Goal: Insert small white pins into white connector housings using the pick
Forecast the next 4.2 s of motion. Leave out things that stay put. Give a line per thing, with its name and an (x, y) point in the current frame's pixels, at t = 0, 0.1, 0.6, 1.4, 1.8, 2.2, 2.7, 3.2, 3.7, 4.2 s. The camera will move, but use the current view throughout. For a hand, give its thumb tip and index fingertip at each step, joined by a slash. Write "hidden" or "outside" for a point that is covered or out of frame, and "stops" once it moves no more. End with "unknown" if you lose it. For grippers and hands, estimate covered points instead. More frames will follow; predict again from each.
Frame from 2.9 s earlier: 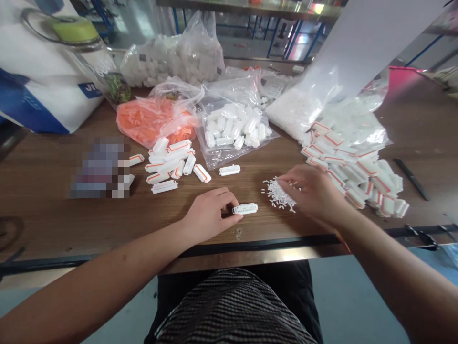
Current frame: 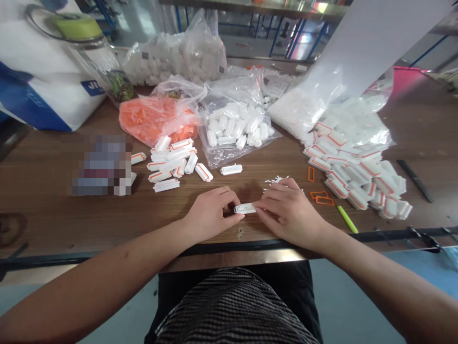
right hand: (258, 205)/(257, 214) (258, 208)/(256, 213) (290, 176)/(286, 180) (295, 175)/(293, 176) (273, 193)/(274, 198) (256, 204)/(256, 209) (259, 204)/(260, 208) (259, 211)/(256, 215) (263, 205)/(255, 207) (258, 210)/(252, 212)

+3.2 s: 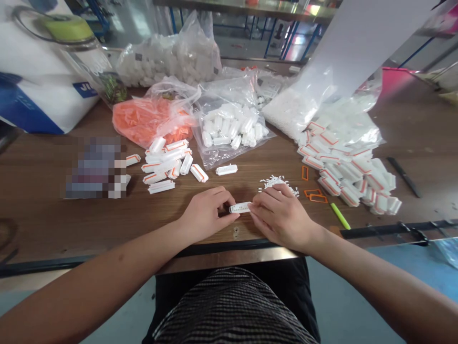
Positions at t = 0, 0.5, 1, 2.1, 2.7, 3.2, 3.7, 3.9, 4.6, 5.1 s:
right hand: (253, 211)/(251, 214) (257, 205)/(250, 207) (253, 210)/(247, 211) (256, 208)/(250, 208) (259, 191)/(258, 199) (254, 191)/(253, 200) (256, 194)/(255, 201) (255, 193)/(251, 195) (253, 204)/(254, 211) (251, 207)/(253, 216)

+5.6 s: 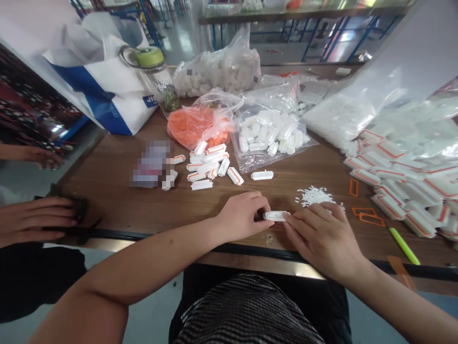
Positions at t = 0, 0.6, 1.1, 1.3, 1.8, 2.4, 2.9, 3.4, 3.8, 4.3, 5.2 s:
left hand: (273, 222)/(266, 215) (276, 220)/(268, 207) (259, 197)/(252, 199) (258, 196)/(252, 199) (257, 194)/(254, 199) (283, 221)/(281, 209) (283, 220)/(281, 214) (280, 220)/(280, 214) stops
right hand: (287, 221)/(284, 219) (354, 208)/(348, 210) (347, 198)/(341, 204) (347, 198)/(343, 206) (346, 200)/(346, 206) (293, 212)/(296, 222) (290, 212)/(294, 221) (293, 213)/(287, 217) (308, 202)/(303, 207) (327, 185)/(324, 188) (294, 211)/(295, 221)

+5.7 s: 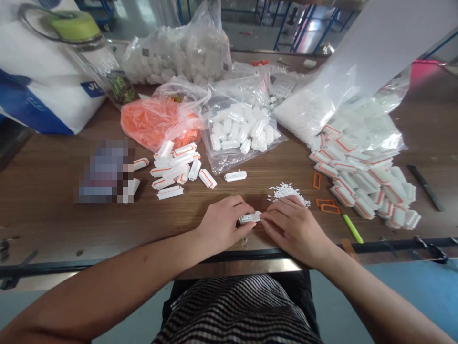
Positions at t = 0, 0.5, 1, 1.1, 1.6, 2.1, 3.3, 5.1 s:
right hand: (264, 218)/(262, 223) (301, 192)/(296, 197) (307, 188)/(301, 189) (309, 188)/(302, 187) (304, 186)/(302, 189) (307, 183)/(304, 187) (308, 184)/(305, 186) (257, 220)/(254, 223)

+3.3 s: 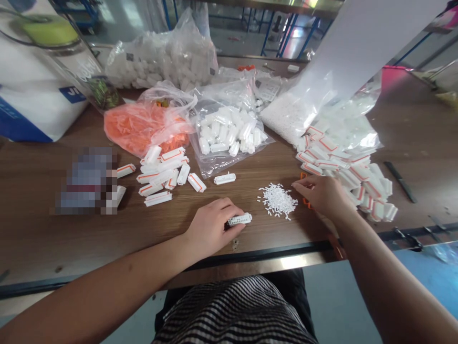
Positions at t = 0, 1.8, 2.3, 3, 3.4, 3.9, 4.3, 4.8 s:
green-handled metal pick: (337, 225) (337, 225) (333, 218) (325, 225) (334, 222) (376, 229) (308, 241) (321, 215)
left hand: (243, 223)/(243, 217) (240, 222)/(243, 216) (243, 226)/(243, 215) (241, 222)/(243, 216) (241, 224)/(243, 216) (238, 225)/(241, 218) (239, 227)/(242, 217) (237, 230)/(237, 220)
right hand: (295, 184)/(293, 186) (246, 223)/(244, 225) (332, 218)/(330, 218) (329, 221)/(327, 221) (332, 228)/(336, 232) (368, 228)/(364, 220) (293, 235)/(287, 236) (289, 206)/(282, 208)

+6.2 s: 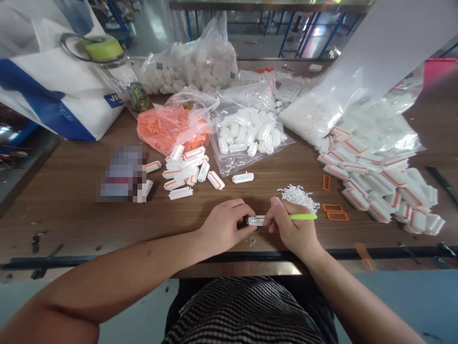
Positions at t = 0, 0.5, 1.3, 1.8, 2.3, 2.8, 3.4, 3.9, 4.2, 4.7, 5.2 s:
green-handled metal pick: (298, 217) (302, 220) (302, 223) (298, 222) (301, 229) (302, 229) (302, 226) (306, 230) (298, 229) stops
right hand: (272, 198)/(267, 223) (276, 201)/(268, 225) (275, 204)/(267, 228) (272, 203)/(266, 227) (275, 208)/(267, 230) (275, 208)/(267, 230) (277, 205)/(269, 229) (278, 209)/(268, 230) (273, 208)/(267, 230) (273, 208)/(267, 230) (275, 205)/(267, 227)

